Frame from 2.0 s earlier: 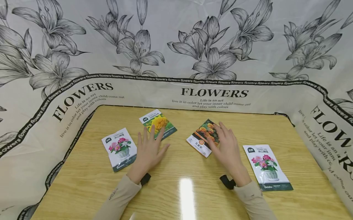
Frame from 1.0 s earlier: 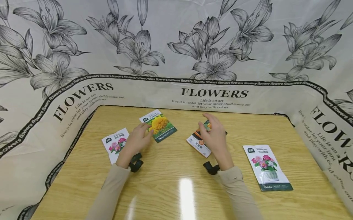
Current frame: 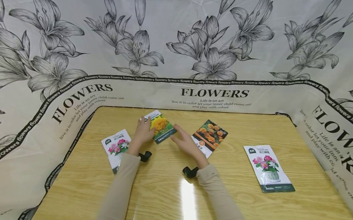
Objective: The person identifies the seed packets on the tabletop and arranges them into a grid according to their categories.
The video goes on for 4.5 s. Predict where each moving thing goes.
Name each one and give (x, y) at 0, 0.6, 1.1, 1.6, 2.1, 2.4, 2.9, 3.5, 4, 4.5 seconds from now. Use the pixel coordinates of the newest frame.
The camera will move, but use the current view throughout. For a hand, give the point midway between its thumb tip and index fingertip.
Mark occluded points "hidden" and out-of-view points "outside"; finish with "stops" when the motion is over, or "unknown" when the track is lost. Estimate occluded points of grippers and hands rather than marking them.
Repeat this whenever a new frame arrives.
yellow marigold seed packet: (158, 126) (158, 126) (158, 126) (158, 126) (158, 128) (159, 129) (159, 130) (164, 131) stops
left hand: (158, 122) (161, 124) (161, 128) (162, 129) (162, 131) (163, 131) (164, 133) (169, 134) unknown
right hand: (178, 130) (175, 135) (175, 138) (174, 140) (174, 143) (173, 145) (173, 147) (175, 151) (176, 154) (176, 151)

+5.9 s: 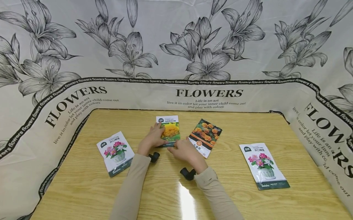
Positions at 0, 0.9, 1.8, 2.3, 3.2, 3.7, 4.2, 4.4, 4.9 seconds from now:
yellow marigold seed packet: (168, 131) (174, 131) (175, 129) (175, 129) hidden hidden (175, 129) stops
right hand: (177, 151) (182, 150) (184, 148) (183, 140) (217, 121) (211, 129) (209, 132) stops

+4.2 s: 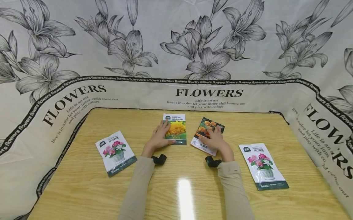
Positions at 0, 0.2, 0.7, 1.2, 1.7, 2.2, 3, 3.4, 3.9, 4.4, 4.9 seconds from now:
orange marigold seed packet: (208, 135) (208, 135) (207, 133) (207, 132) (205, 131) (203, 130) stops
right hand: (209, 132) (209, 133) (207, 132) (206, 131) (204, 130) (200, 129) (198, 129) (198, 129) (198, 129) (198, 127) (204, 120)

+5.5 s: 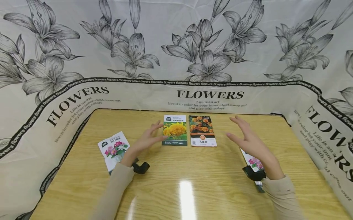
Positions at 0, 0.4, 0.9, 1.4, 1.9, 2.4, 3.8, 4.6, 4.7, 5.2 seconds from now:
pink lotus seed packet: (117, 153) (117, 153) (117, 153) (118, 153) (118, 153) (118, 156) (123, 162) (125, 163) (126, 164) (130, 165)
left hand: (170, 130) (146, 136) (124, 148) (126, 151) (126, 152) (127, 154) (133, 161) (135, 164) (136, 164) (139, 166)
right hand: (233, 125) (254, 138) (261, 157) (258, 162) stops

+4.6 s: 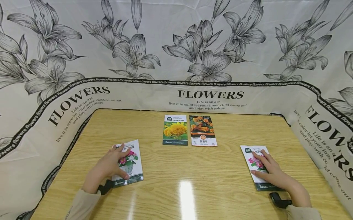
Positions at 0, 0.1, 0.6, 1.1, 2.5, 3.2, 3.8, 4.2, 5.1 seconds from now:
pink lotus seed packet: (126, 163) (127, 163) (131, 165) (135, 166) (144, 168) (149, 169) (153, 170) (158, 171) (166, 171)
left hand: (136, 163) (137, 164) (140, 165) (144, 167) (154, 168) unknown

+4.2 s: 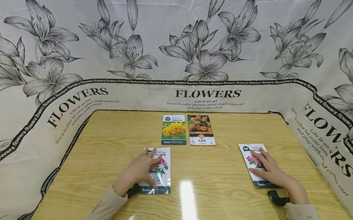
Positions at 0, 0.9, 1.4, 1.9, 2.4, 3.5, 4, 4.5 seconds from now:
pink lotus seed packet: (156, 170) (165, 170) (168, 171) (171, 171) hidden hidden hidden hidden
pink lotus seed packet: (261, 166) (261, 166) (261, 166) (261, 166) (261, 166) (259, 166) (255, 167) (251, 168)
left hand: (166, 171) (175, 171) unknown
right hand: (255, 160) (255, 159) (255, 159) (255, 159) (255, 160) (252, 159) (248, 160) (244, 161)

